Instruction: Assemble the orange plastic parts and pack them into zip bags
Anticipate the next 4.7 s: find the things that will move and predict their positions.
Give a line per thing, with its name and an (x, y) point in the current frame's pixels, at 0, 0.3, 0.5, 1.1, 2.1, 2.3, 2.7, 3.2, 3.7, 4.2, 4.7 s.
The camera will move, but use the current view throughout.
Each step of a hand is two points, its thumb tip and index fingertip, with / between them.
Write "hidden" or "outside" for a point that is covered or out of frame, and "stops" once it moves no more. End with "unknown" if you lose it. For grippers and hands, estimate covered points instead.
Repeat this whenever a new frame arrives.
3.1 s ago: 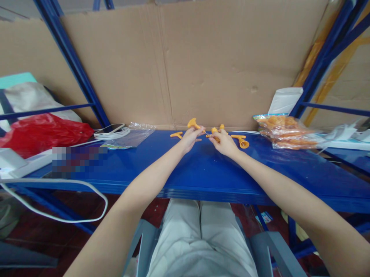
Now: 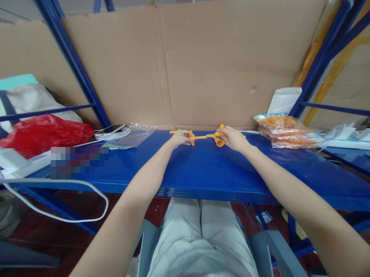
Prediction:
right hand: (222, 136)/(215, 132) (222, 137)/(214, 132) (223, 137)/(216, 133) (220, 140)/(213, 132) (219, 141)/(213, 129) (221, 139)/(213, 132) (217, 139)/(214, 135) (215, 134)/(219, 132) (217, 138)/(217, 135) (217, 129)/(221, 141) (217, 136)/(216, 133)

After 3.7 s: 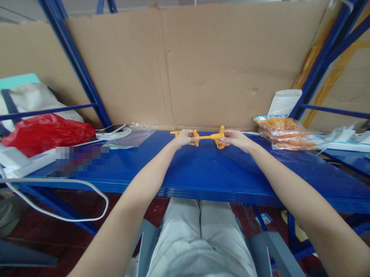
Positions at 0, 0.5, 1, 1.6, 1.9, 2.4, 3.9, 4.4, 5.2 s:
right hand: (217, 139)/(217, 136) (217, 129)/(222, 142) (217, 137)/(216, 134) (220, 128)/(222, 144) (219, 129)/(219, 138) (221, 129)/(222, 143) (220, 127)/(223, 142) (220, 127)/(223, 140) (217, 131)/(221, 141)

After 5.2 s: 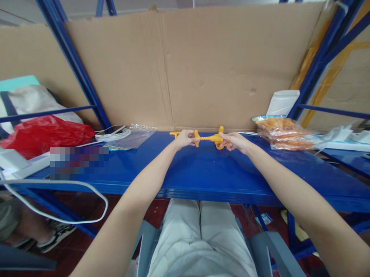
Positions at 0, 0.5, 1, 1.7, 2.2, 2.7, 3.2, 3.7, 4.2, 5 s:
orange funnel-shaped part with screw stem: (199, 138) (195, 137) (206, 148) (212, 145) stops
orange tapered plastic sleeve: (215, 138) (210, 139) (203, 142) stops
orange funnel part with fitted sleeve: hidden hidden (241, 143) (241, 144) (238, 143) (232, 145) stops
orange T-handle with metal drill bit: (175, 134) (175, 134) (175, 134) (175, 134) (175, 134) (175, 134) (175, 134) (173, 138) (182, 140) (185, 140)
left hand: (200, 141)/(199, 138) (195, 138)/(194, 132) (203, 145)/(207, 142) (209, 149)/(213, 144) (212, 149)/(214, 143) (211, 146)/(212, 142) (180, 141)/(179, 138) (190, 140)/(191, 143) (179, 143)/(183, 137) (182, 141)/(182, 140)
right hand: (216, 132)/(220, 142) (210, 139)/(211, 143) (210, 147)/(210, 151) (238, 129)/(234, 128) (238, 140)/(236, 143) (235, 139)/(232, 143) (222, 133)/(219, 130) unknown

